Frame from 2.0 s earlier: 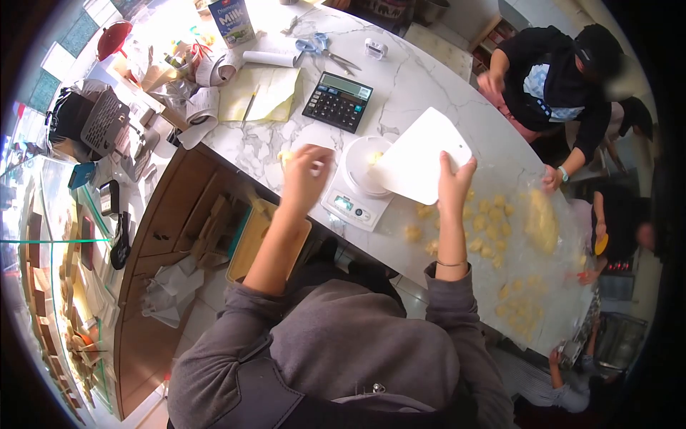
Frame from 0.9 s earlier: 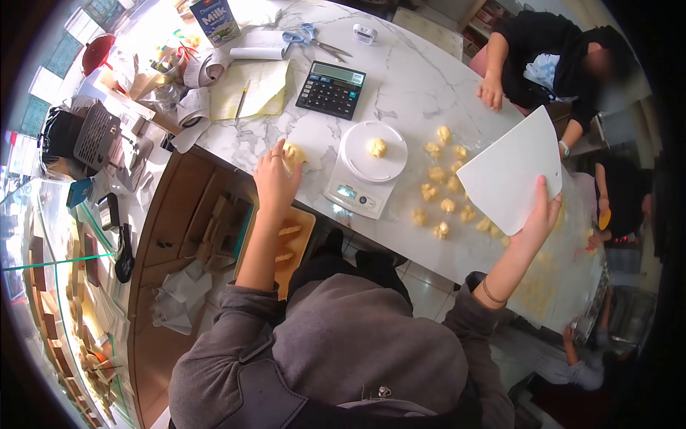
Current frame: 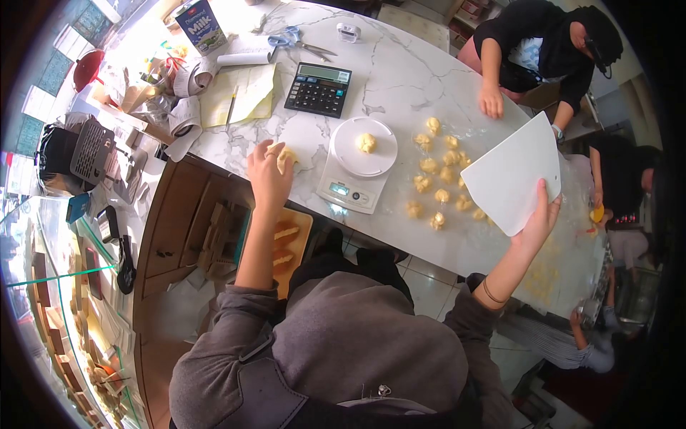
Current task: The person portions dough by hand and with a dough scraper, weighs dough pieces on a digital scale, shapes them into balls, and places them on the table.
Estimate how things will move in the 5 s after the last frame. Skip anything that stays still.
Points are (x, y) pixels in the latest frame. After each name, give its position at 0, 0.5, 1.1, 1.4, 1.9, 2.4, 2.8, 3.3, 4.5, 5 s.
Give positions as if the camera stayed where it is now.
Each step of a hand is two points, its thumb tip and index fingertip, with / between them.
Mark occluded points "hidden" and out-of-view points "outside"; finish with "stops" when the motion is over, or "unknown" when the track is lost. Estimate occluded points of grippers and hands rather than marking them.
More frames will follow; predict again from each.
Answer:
white plastic dough scraper: (513, 175) (481, 162) (410, 134) (414, 135) (448, 140) (536, 210) (547, 303) (523, 324) (501, 276) (502, 276)
small yellow dough ball: (366, 142) (369, 145) (368, 144) (367, 143) (366, 142) (366, 142) (366, 142) (366, 142) (447, 271) (451, 263)
left hand: (287, 156)/(283, 146) (368, 150)/(374, 139) (360, 142)/(362, 137) (353, 146)/(356, 141) (289, 162)/(287, 156) (297, 171)/(290, 154) (324, 141)/(324, 130) (351, 147)/(353, 127) (452, 275)/(452, 265) (452, 270)/(460, 258)
right hand: (542, 181)/(550, 174) (511, 166)/(526, 161) (425, 134)/(456, 131) (431, 134)/(461, 139) (476, 143)/(497, 143) (555, 219)/(556, 206) (561, 302)/(563, 288) (539, 293)/(525, 283) (505, 251)/(478, 239) (504, 252)/(481, 236)

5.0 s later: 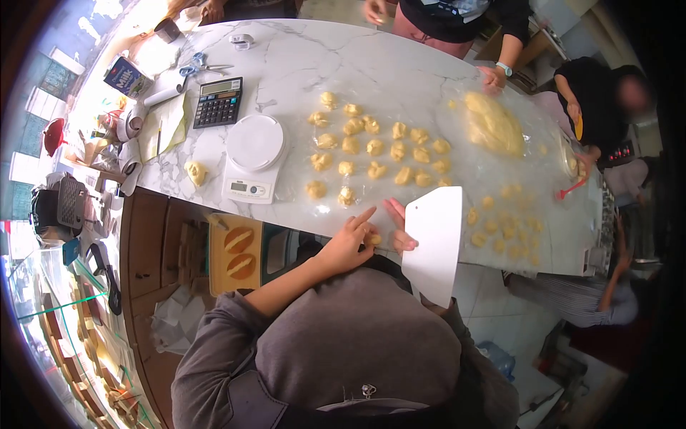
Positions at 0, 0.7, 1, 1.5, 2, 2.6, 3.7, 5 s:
white plastic dough scraper: (433, 243) (453, 249) (445, 252) (435, 246) (372, 195) (184, 156) (176, 162) (304, 107)
small yellow dough ball: (372, 238) (373, 201) stops
small yellow dough ball: hidden hidden hidden hidden hidden hidden (182, 191) (240, 140)
left hand: (369, 245)/(375, 231) (379, 209)/(384, 193) (365, 216)/(362, 197) (320, 211)/(321, 207) (196, 188)/(178, 177) (192, 188)/(177, 173) (185, 192)/(178, 188) (178, 156)/(174, 152)
right hand: (427, 214)/(397, 201) (444, 209)/(405, 197) (436, 216)/(398, 208) (429, 216)/(394, 212) (384, 144)/(375, 142) (176, 149)/(175, 126) (168, 148)/(169, 124) (314, 93)/(341, 67)

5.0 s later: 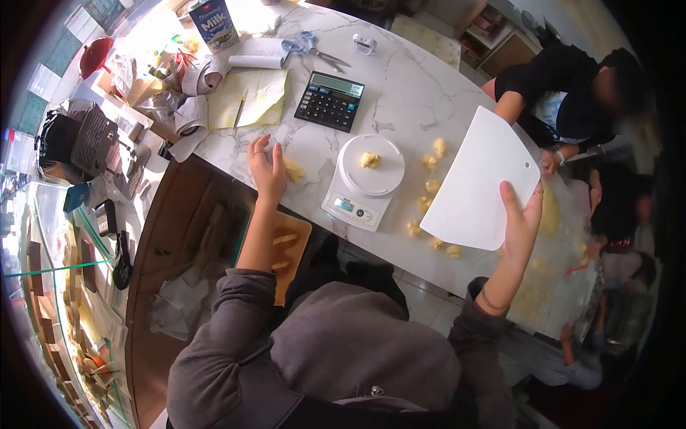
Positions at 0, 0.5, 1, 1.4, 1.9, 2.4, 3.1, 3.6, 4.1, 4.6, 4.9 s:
white plastic dough scraper: (482, 180) (483, 193) (446, 179) (306, 161) (289, 177) (348, 131) (492, 210) (503, 213) (512, 230) (516, 237) (519, 245)
left hand: (277, 145)/(272, 137) (278, 150)/(281, 146) (273, 166)/(275, 158) (271, 171)/(273, 164) (271, 172)/(269, 166) (282, 167)/(278, 165) (362, 162)/(369, 156) (338, 161)/(346, 153) (340, 160)/(346, 153) (339, 155)/(345, 149) (349, 152)/(351, 146)
right hand: (506, 181)/(521, 164) (507, 195)/(525, 177) (471, 177)/(490, 155) (309, 143)/(323, 109) (284, 159)/(293, 125) (360, 113)/(381, 80) (514, 208)/(527, 193) (529, 216)/(542, 200) (536, 238)/(550, 224) (541, 247)/(554, 235) (544, 257)/(557, 247)

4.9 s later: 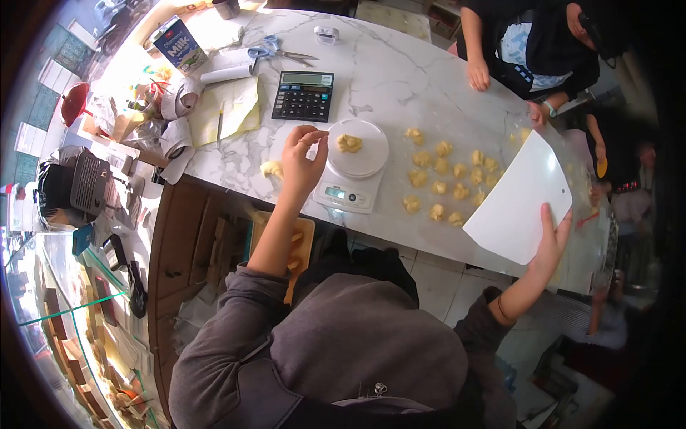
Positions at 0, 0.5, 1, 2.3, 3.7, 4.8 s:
white plastic dough scraper: (519, 199) (538, 248) (499, 272) (501, 250) (366, 182) (287, 153)
small yellow dough ball: (348, 143) (360, 144) (363, 154) (481, 224) hidden hidden
left hand: (325, 139)/(326, 133) (358, 146)/(354, 136) (356, 148)/(354, 140) (474, 253)/(478, 225) (282, 181)/(271, 170) (251, 190)/(244, 185)
right hand: (547, 206)/(559, 194) (560, 259)/(566, 251) (507, 263)/(489, 252) (509, 242)/(493, 239) (386, 170)/(385, 145) (291, 135)/(300, 104)

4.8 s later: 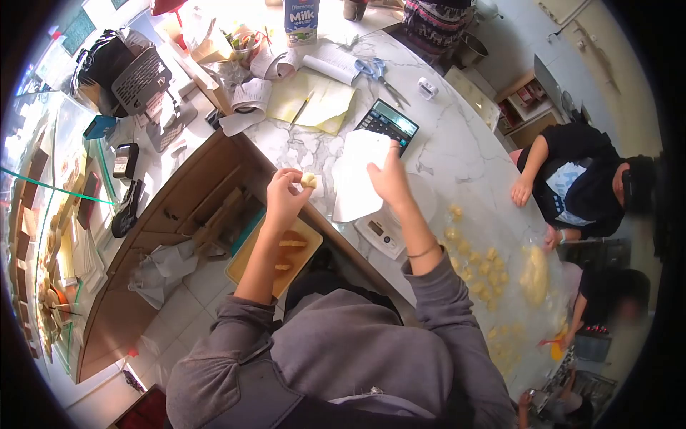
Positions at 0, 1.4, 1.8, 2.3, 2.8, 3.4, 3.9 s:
white plastic dough scraper: (359, 175) (495, 281) (497, 283) (500, 280) (497, 282) (449, 242) (351, 202)
yellow dough lump: hidden (344, 182) (343, 184) (342, 187) (347, 183) (343, 184) (328, 189)
small yellow dough ball: (309, 180) (413, 202) stops
left hand: (310, 188)/(305, 180) (404, 197)/(408, 199) (383, 178)/(387, 172) (339, 195)/(344, 183) (342, 189)/(351, 181) (342, 193)/(343, 179) (333, 191)/(337, 180)
right hand: (373, 163)/(392, 141) (516, 288)/(526, 277) (517, 291)/(528, 280) (522, 290)/(534, 276) (518, 290)/(530, 278) (470, 243)/(483, 223) (360, 190)/(378, 165)

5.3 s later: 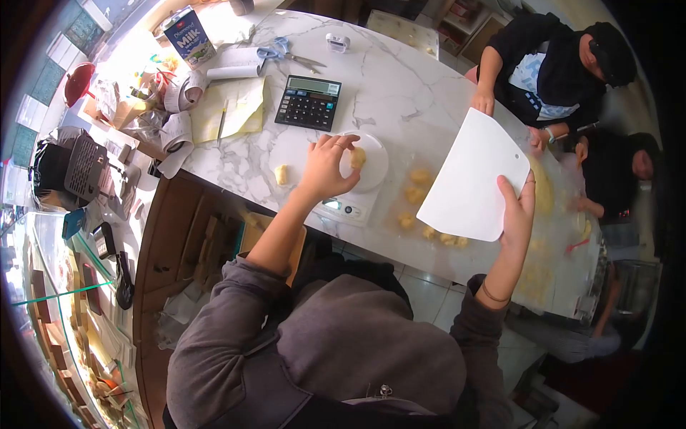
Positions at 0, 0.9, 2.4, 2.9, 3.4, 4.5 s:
white plastic dough scraper: (475, 177) (473, 180) (302, 187) (283, 192) (384, 136) (485, 198)
left hand: (354, 166)/(357, 146) (285, 185)/(286, 171) (273, 180)/(275, 174) (270, 183)/(270, 179) (303, 173)/(301, 168) (278, 147)/(277, 138)
right hand: (503, 177)/(514, 158) (503, 182)/(517, 162) (308, 173)/(323, 144) (279, 176)/(293, 145) (408, 122)/(419, 97) (515, 201)/(528, 181)

